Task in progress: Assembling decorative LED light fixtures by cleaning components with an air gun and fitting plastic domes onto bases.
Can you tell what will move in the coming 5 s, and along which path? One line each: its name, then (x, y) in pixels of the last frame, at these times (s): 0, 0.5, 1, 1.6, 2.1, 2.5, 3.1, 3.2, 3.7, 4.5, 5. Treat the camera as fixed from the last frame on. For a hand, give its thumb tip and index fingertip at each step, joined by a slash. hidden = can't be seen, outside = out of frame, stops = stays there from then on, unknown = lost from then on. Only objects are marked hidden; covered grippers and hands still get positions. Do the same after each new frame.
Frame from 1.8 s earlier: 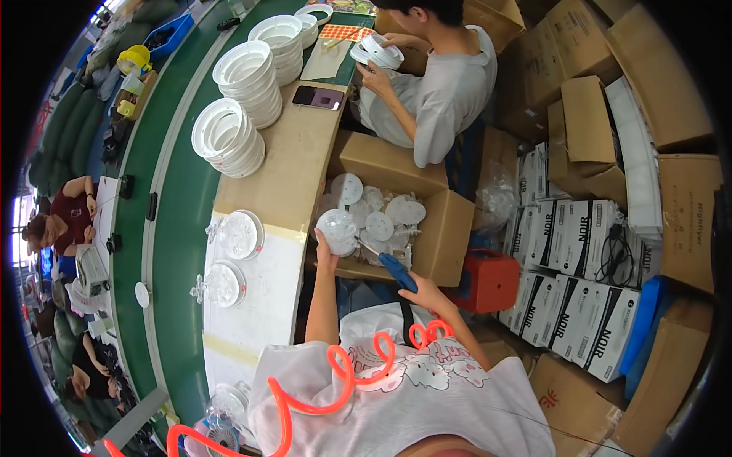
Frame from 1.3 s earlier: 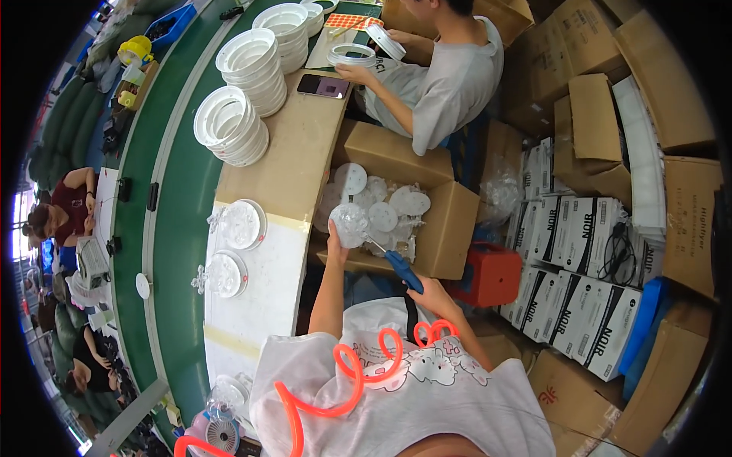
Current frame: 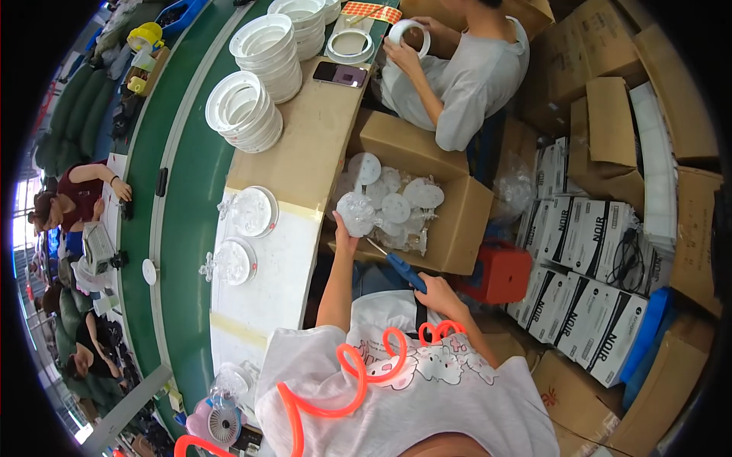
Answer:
blue air gun with orange coiled hose: (405, 271) (400, 271) (412, 267) (413, 265) (390, 280) (392, 277) (405, 273) (403, 273) (412, 274) (427, 249) (415, 261)
white disc with clear ornament: (355, 214) (360, 215) (348, 222) (347, 229) (345, 237) (343, 239) (341, 237) (343, 237) (343, 245) (295, 193) (292, 198)
left hand: (334, 212)/(348, 205) (337, 207)/(353, 203) (328, 214)/(343, 210) (324, 225)/(336, 221) (324, 228)/(335, 226) (322, 233)/(334, 229) (321, 233)/(334, 228) (323, 233)/(336, 228) (326, 244)/(339, 235) (264, 172)/(274, 171) (260, 197)/(258, 190)
right hand: (418, 290)/(417, 283) (414, 291)/(414, 284) (420, 288)/(419, 283) (422, 285)/(421, 280) (406, 298)/(406, 291) (408, 298)/(407, 290) (422, 293)/(421, 287) (421, 292)/(420, 286) (432, 290)/(428, 283) (425, 269)/(425, 267) (414, 276)/(414, 275)

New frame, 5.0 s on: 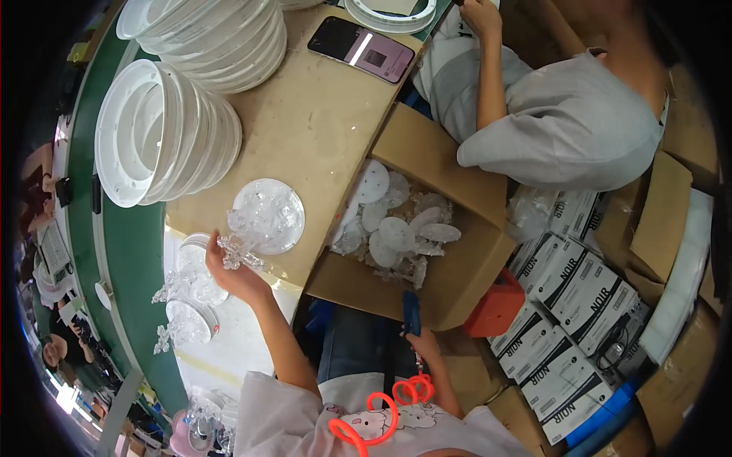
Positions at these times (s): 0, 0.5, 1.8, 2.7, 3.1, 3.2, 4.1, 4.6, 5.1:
blue air gun with orange coiled hose: (411, 313) (428, 317) (433, 319) (428, 318) (422, 318) (423, 319) (433, 297) (440, 296) (448, 292)
white disc with clear ornament: hidden hidden hidden hidden hidden hidden (396, 281) (405, 294) (403, 290)
left hand: (216, 256)/(214, 239) (397, 251)/(385, 226) (344, 221)/(343, 221) (331, 209)/(332, 208) (331, 199)/(333, 197) (330, 198)/(332, 196) (375, 298)/(397, 279) (384, 309)/(410, 295) (394, 304)/(372, 273)
right hand: (406, 334)/(405, 328) (423, 339)/(421, 333) (428, 340)/(424, 334) (422, 340)/(419, 334) (418, 341)/(415, 335) (418, 340)/(415, 335) (429, 304)/(420, 308) (428, 306)/(429, 307) (428, 303)/(434, 304)

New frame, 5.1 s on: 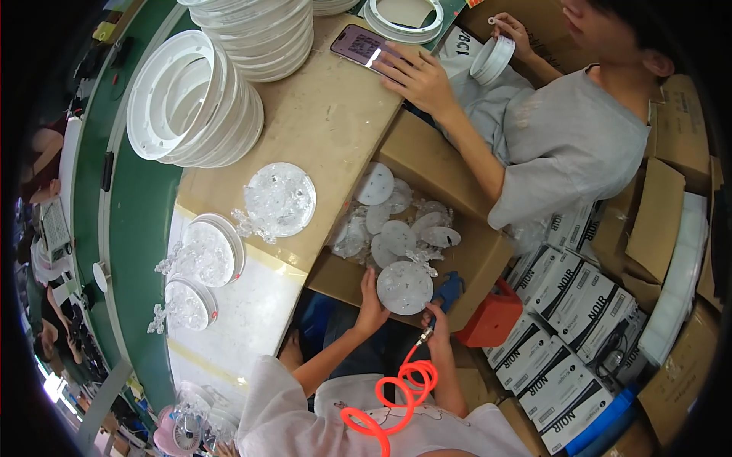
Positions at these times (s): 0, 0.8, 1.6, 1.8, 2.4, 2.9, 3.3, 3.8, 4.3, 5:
blue air gun with orange coiled hose: (447, 292) (424, 274) (421, 276) (420, 274) (420, 278) (429, 289) (432, 293) (422, 312) (395, 309) (397, 313)
white disc with clear ornament: (404, 288) (375, 293) (371, 278) (370, 274) (368, 271) (361, 253) (365, 254) (362, 238) (370, 240) (351, 237)
left hand: (394, 303)/(374, 269) (351, 260)/(377, 266) unknown
right hand: (427, 304)/(433, 305) (415, 301)/(417, 293) (414, 304)/(412, 291) (413, 303)/(410, 290) (415, 306)/(411, 293) (421, 317)/(417, 303) (424, 321)/(420, 308) (416, 340)/(412, 325) (395, 334)/(394, 326) (400, 338)/(398, 329)

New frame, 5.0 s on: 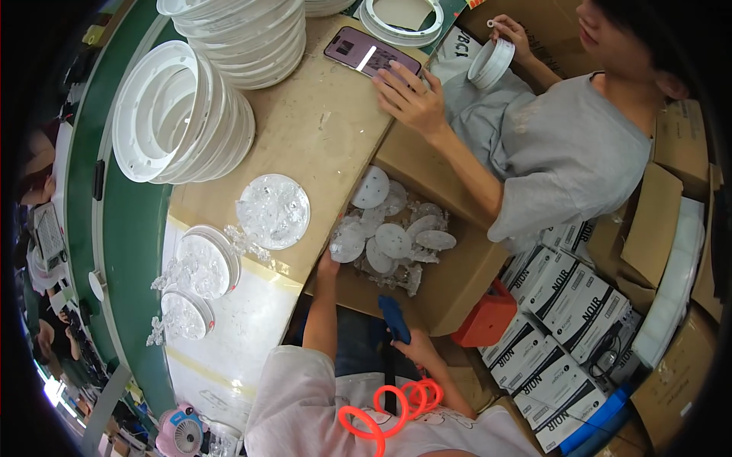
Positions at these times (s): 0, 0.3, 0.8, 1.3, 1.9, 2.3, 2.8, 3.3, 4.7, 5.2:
blue air gun with orange coiled hose: (393, 318) (390, 314) (394, 323) (403, 331) (417, 353) (443, 352) (427, 330) (405, 410) (412, 311) (408, 317)
white disc with clear ornament: (347, 239) (348, 241) (341, 241) (333, 246) (352, 261) (295, 303) (250, 299) (256, 325) stops
white disc with clear ornament: (369, 186) (369, 186) (369, 186) (369, 186) (369, 186) (369, 186) (369, 186) (369, 186) (371, 221) (353, 248)
left hand: (328, 237)/(336, 231) (329, 235)/(338, 229) (315, 238)/(321, 233) (322, 243)/(327, 237) (331, 263)/(339, 256) (262, 317)/(274, 301) (224, 335)/(225, 326) (263, 341)/(244, 335) (353, 217)/(360, 214) (336, 240)/(346, 234)
right hand: (396, 342)/(394, 334) (393, 338)/(389, 330) (402, 344)/(397, 340) (412, 354)/(410, 350) (430, 373)/(425, 366) (445, 377)/(437, 371) (435, 355)/(436, 349) (454, 410)/(457, 396) (415, 333)/(413, 327) (412, 337)/(411, 333)

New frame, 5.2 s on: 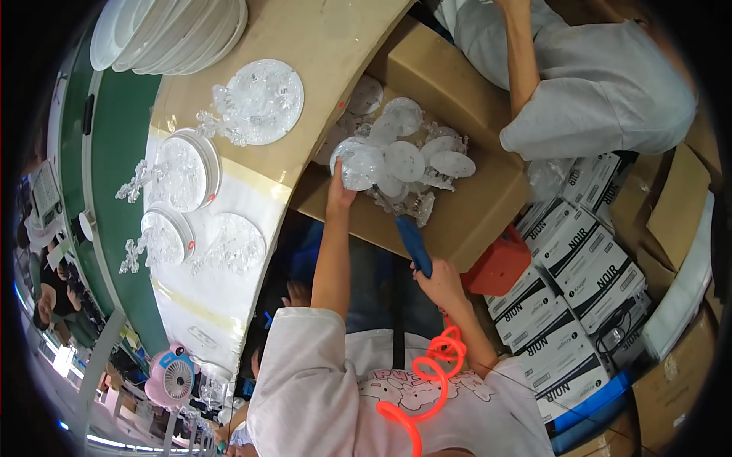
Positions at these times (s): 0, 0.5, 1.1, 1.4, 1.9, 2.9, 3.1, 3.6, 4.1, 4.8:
blue air gun with orange coiled hose: (414, 244) (418, 241) (426, 249) (435, 262) (485, 290) (446, 271) (461, 255) (443, 271) (441, 265) (430, 246)
white disc with clear ornament: (357, 163) (355, 170) (369, 176) (379, 177) (325, 219) (254, 180) stops
white disc with clear ornament: (404, 161) (404, 161) (404, 161) (404, 161) (404, 161) (404, 161) (404, 161) (401, 160) (400, 172) (376, 176)
left hand: (338, 157)/(351, 152) (336, 163)/(346, 159) (350, 169)/(354, 162) (355, 171)/(365, 166) (291, 228)/(297, 208) (280, 202)/(263, 209) (341, 208)/(314, 204) (422, 172)/(391, 151) (379, 179)/(369, 154) (350, 171)/(364, 167)
right hand: (417, 270)/(416, 265) (419, 268)/(417, 263) (430, 279)/(427, 276) (440, 286)/(439, 283) (479, 323)/(473, 317) (448, 292)/(444, 289) (455, 281)/(451, 279) (441, 289)/(437, 288) (439, 287)/(435, 283) (431, 271)/(434, 273)

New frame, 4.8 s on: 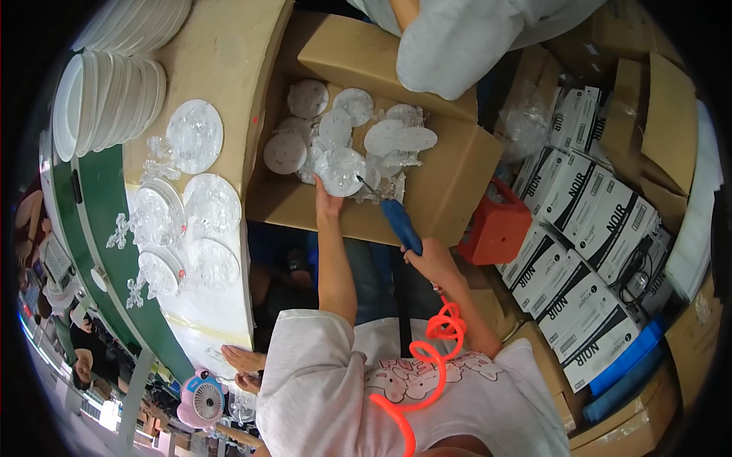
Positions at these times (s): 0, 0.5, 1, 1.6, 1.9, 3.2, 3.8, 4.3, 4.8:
blue air gun with orange coiled hose: (401, 226) (402, 238) (381, 247) (388, 247) (365, 247) (369, 206) (304, 205) stops
white disc with clear ornament: (342, 171) (336, 175) (338, 180) (325, 180) (328, 181) (257, 331) (288, 356) (254, 363) (278, 398)
white plastic ring base: (70, 106) (70, 106) (70, 106) (70, 106) (70, 106) (70, 106) (80, 95) (99, 78) (302, 241)
left hand: (315, 172)/(330, 165) (310, 174)/(322, 166) (313, 177)/(323, 170) (304, 176)/(317, 168) (306, 178)/(321, 168) (248, 333)/(238, 320) (274, 365)/(270, 349) (242, 371)/(235, 352) (257, 396)/(251, 378)
right hand: (405, 251)/(411, 253) (411, 260)/(413, 260) (392, 268)/(402, 267) (397, 271)/(403, 269) (379, 271)/(389, 269) (364, 219)/(375, 224) (83, 132)/(74, 125) (68, 90)/(77, 78) (413, 305)/(389, 286)

